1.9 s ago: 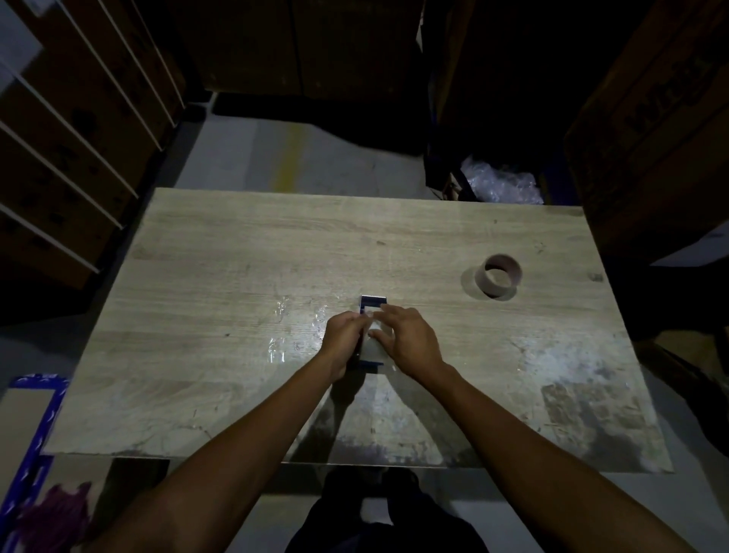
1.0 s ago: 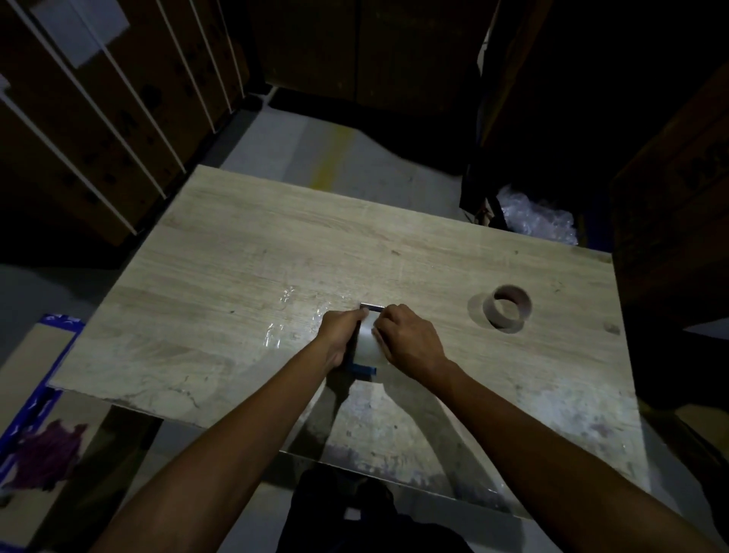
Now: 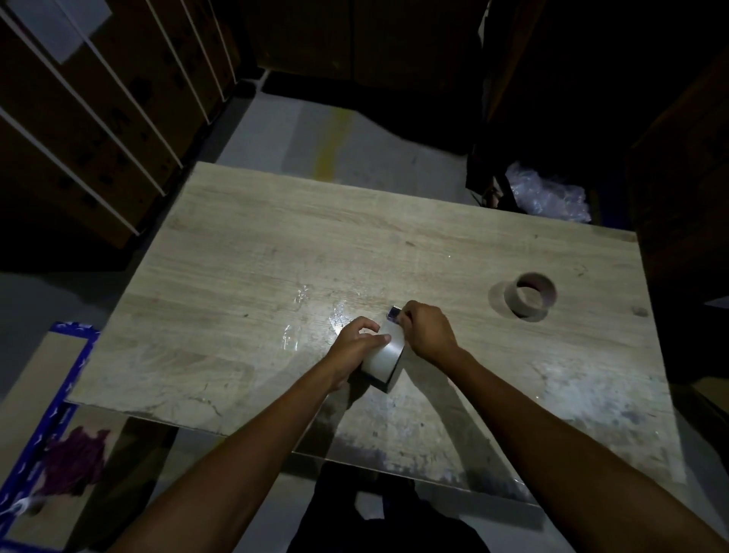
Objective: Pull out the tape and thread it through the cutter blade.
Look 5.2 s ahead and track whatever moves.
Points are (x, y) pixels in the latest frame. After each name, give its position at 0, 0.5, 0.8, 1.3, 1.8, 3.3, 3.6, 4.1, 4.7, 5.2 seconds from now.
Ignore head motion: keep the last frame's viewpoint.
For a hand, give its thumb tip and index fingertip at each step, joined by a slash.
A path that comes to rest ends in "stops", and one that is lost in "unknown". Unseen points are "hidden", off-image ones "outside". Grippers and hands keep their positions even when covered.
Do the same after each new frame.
blue tape dispenser with clear tape roll: (385, 350) (385, 351) (387, 352) (389, 348) (390, 345) (379, 300) (364, 295) (351, 279) (368, 272) (365, 280)
left hand: (392, 335)/(383, 335) (394, 329)/(394, 337) (391, 338)/(382, 344) (397, 308)/(383, 302) (406, 321)/(399, 314) (377, 251)/(394, 249) (362, 241)/(382, 245) (337, 205)/(399, 256) (352, 196)/(403, 240) (349, 194)/(406, 239)
right hand: (405, 314)/(406, 323) (399, 325)/(396, 329) (411, 317)/(408, 326) (405, 306)/(405, 315) (405, 309)/(408, 317) (391, 243)/(396, 244) (388, 229)/(392, 229) (385, 198)/(381, 208) (397, 171)/(399, 192) (393, 189)/(391, 202)

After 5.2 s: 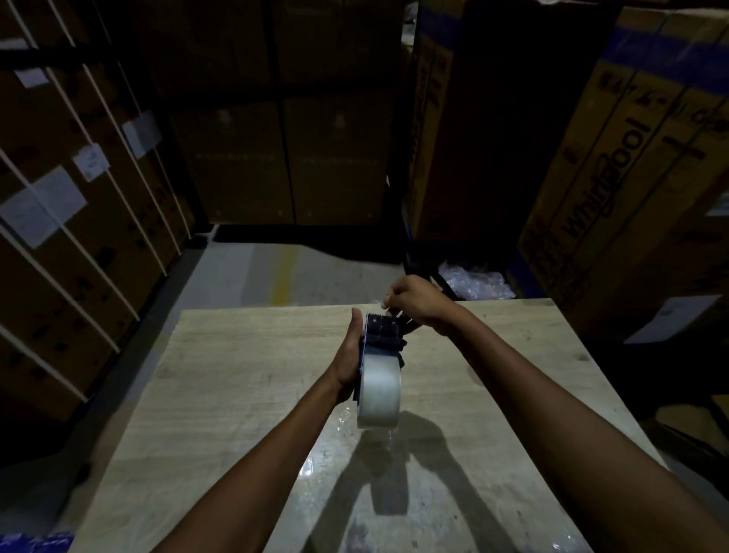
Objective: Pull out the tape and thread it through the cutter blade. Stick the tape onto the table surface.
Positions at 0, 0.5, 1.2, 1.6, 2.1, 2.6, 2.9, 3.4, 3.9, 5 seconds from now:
blue tape dispenser with clear tape roll: (380, 374) (390, 376) (420, 363) (431, 344) (459, 343) (473, 362) (469, 383) (485, 441) (534, 523) outside
left hand: (357, 309)/(403, 334) (380, 301)/(411, 342) (412, 307)/(427, 323) (413, 295)/(433, 307) (425, 308)/(430, 306) (416, 363)/(420, 364) (411, 378)/(419, 389) (436, 434)/(441, 439) (493, 498)/(502, 510) outside/(535, 550)
right hand: (386, 299)/(387, 309) (395, 322)/(392, 328) (409, 312)/(409, 321) (429, 337)/(414, 365) (465, 320)/(448, 331) (471, 341)/(480, 344) (464, 376)/(468, 363) (476, 435)/(475, 411) (525, 513)/(526, 493) outside

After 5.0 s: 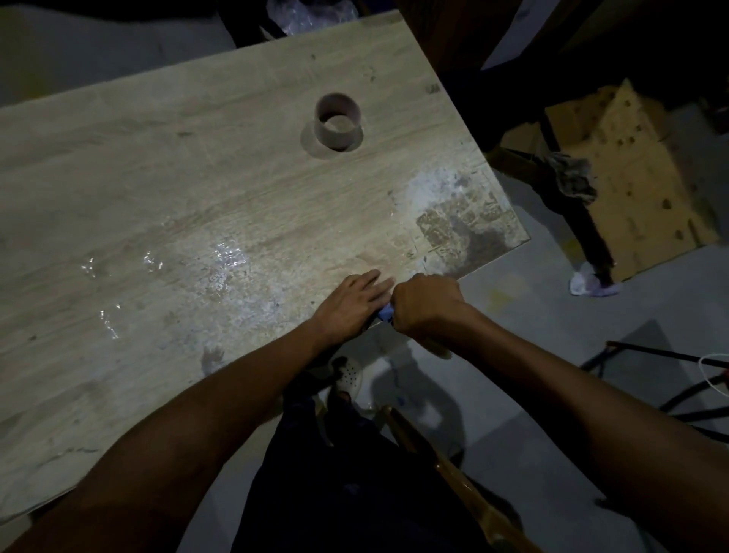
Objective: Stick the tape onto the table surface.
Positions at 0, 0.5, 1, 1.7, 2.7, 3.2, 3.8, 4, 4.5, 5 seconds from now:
blue tape dispenser with clear tape roll: (408, 324) (407, 322) (406, 320) (463, 362) (369, 277) (291, 256) (243, 235) (247, 234) (262, 233) (265, 233)
left hand: (376, 318)/(389, 297) (380, 337)/(384, 305) (365, 342)/(368, 318) (374, 331)/(392, 294) (287, 266)/(284, 247) (232, 261)/(239, 264) (217, 228)/(218, 225) (219, 229)/(220, 222) (240, 230)/(239, 222) (242, 229)/(237, 223)
right hand: (392, 304)/(404, 296) (385, 315)/(391, 295) (381, 304)/(392, 291) (443, 342)/(441, 324) (336, 250)/(360, 264) (280, 218)/(284, 240) (254, 204)/(246, 218) (258, 200)/(255, 216) (271, 196)/(282, 213) (271, 200)/(282, 212)

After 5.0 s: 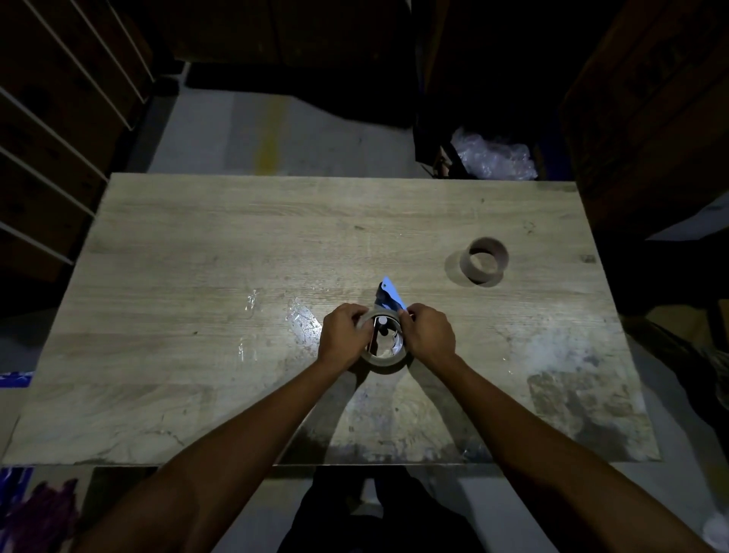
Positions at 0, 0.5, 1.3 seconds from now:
left hand: (370, 321)/(368, 313) (365, 318)/(360, 304) (358, 316)/(356, 303)

